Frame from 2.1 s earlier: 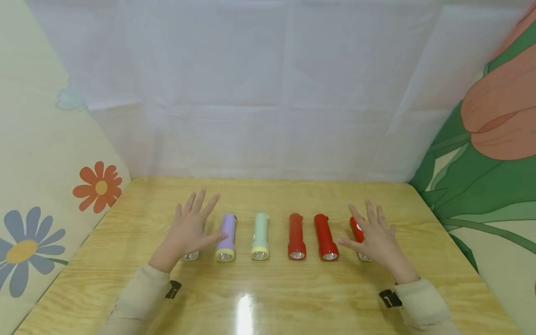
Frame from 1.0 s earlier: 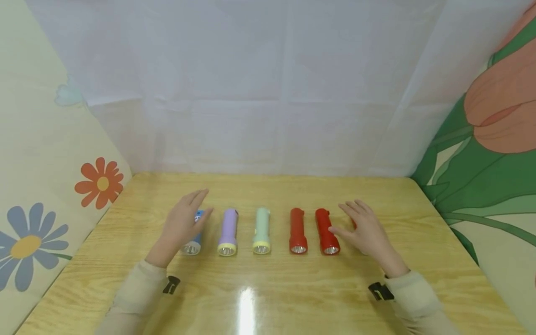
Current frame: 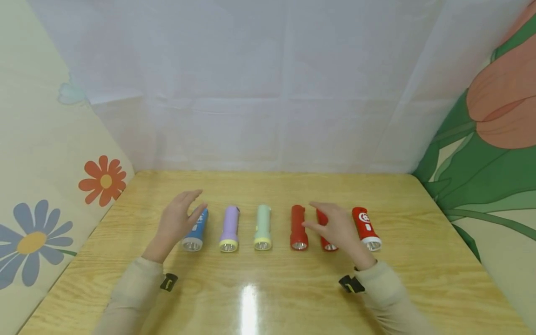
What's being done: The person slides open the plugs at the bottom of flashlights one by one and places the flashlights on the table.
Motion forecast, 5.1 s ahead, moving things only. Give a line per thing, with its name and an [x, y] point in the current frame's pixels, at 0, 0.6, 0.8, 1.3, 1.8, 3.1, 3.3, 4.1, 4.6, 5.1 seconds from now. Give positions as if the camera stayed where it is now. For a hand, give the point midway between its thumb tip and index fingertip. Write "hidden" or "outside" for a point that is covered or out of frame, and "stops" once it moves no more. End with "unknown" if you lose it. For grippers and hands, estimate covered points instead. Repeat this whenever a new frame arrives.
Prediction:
left hand: [203, 199] [199, 201] [198, 200] [195, 200] [194, 202] [195, 205] [195, 205] [194, 205] [194, 205] [195, 209]
right hand: [309, 215] [293, 214] [288, 213] [278, 212] [269, 213] [221, 225] [214, 226] [197, 237] [193, 242] [193, 243]

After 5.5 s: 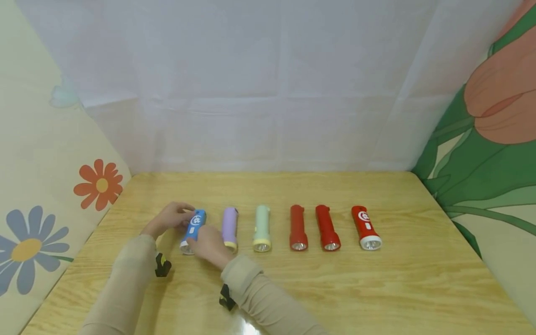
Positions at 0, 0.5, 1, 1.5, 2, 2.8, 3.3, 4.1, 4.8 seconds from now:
left hand: [195, 214] [195, 215] [195, 214] [193, 211] [191, 209] [187, 206] stops

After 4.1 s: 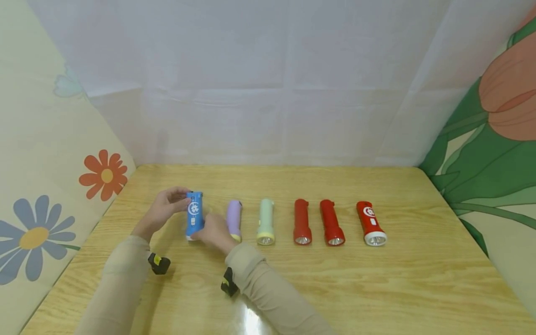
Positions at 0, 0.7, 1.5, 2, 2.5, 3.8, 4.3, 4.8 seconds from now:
left hand: [190, 196] [191, 197] [188, 195] [188, 199] [187, 201] [186, 203] [184, 207] [184, 207]
right hand: [195, 232] [195, 231] [196, 231] [197, 232] [198, 230] [195, 218] [194, 221] [194, 223]

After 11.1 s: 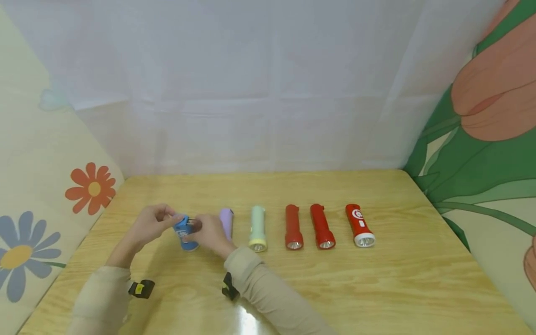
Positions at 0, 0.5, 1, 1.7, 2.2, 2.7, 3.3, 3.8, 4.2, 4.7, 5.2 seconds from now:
left hand: [179, 220] [177, 221] [178, 221] [179, 219] [178, 214] [179, 208] [180, 206] stops
right hand: [184, 236] [185, 234] [188, 239] [188, 239] [185, 242] [186, 240] [186, 241] [186, 240] [185, 240] [183, 244] [183, 248]

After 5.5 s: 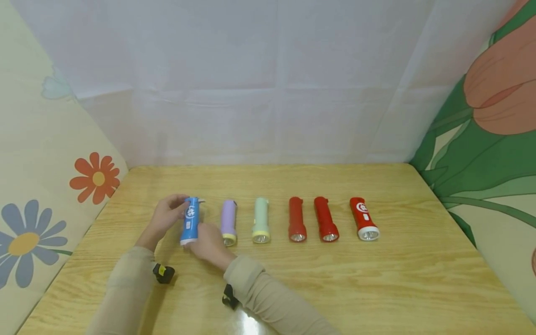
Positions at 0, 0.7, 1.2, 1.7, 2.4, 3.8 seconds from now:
right hand: [188, 242] [190, 242] [191, 242] [192, 239] [194, 241] [206, 238]

